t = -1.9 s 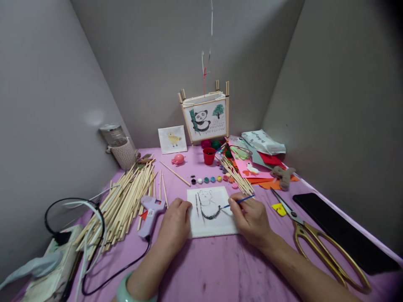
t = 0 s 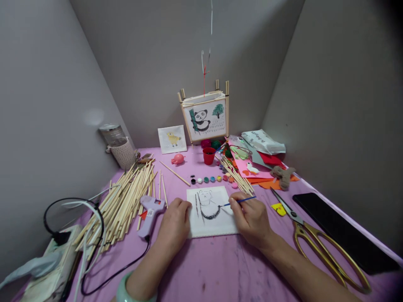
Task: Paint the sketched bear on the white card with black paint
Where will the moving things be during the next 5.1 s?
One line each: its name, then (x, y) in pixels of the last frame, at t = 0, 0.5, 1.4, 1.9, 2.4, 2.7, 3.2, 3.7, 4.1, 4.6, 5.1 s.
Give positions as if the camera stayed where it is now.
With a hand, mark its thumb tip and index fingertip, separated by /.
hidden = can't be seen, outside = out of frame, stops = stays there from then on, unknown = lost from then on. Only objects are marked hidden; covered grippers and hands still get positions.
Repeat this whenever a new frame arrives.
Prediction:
thin blue paintbrush: (238, 201) (237, 200) (238, 200) (237, 194) (208, 175) (205, 172) (245, 195) (240, 199) stops
right hand: (233, 200)/(229, 205) (233, 199)/(230, 204) (233, 199)/(230, 205) (230, 193)/(229, 199) (204, 175)/(201, 179) (201, 173)/(199, 177) (239, 192)/(236, 197) (235, 198)/(233, 203) (234, 199)/(231, 205) stops

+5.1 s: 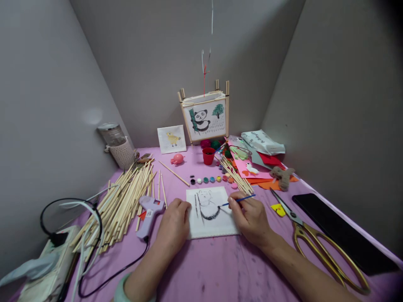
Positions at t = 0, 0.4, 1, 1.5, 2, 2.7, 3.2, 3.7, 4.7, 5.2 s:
thin blue paintbrush: (237, 200) (237, 201) (237, 199) (208, 175) (219, 176) (233, 198) (231, 197) (231, 198) (232, 200) (233, 201)
right hand: (232, 199)/(230, 204) (231, 200)/(229, 205) (230, 198)/(227, 202) (203, 175)/(201, 179) (213, 177)/(211, 182) (228, 198)/(225, 202) (227, 197)/(223, 201) (226, 198)/(223, 203) (228, 200)/(226, 205) (229, 200)/(226, 206)

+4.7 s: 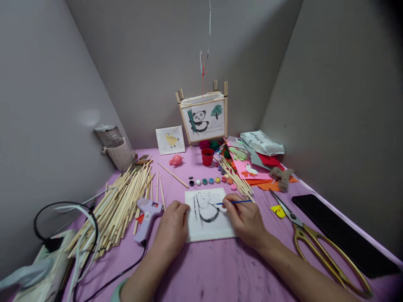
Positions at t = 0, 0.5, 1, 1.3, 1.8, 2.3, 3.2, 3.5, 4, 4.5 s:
thin blue paintbrush: (231, 202) (232, 203) (235, 204) (236, 204) (222, 181) (204, 173) (234, 199) stops
right hand: (227, 202)/(225, 207) (227, 202)/(225, 208) (230, 203)/(227, 208) (230, 202)/(228, 209) (214, 182)/(211, 185) (200, 174)/(198, 178) (228, 198)/(226, 203) (225, 199)/(223, 202) (226, 200)/(224, 204) (228, 199)/(227, 205)

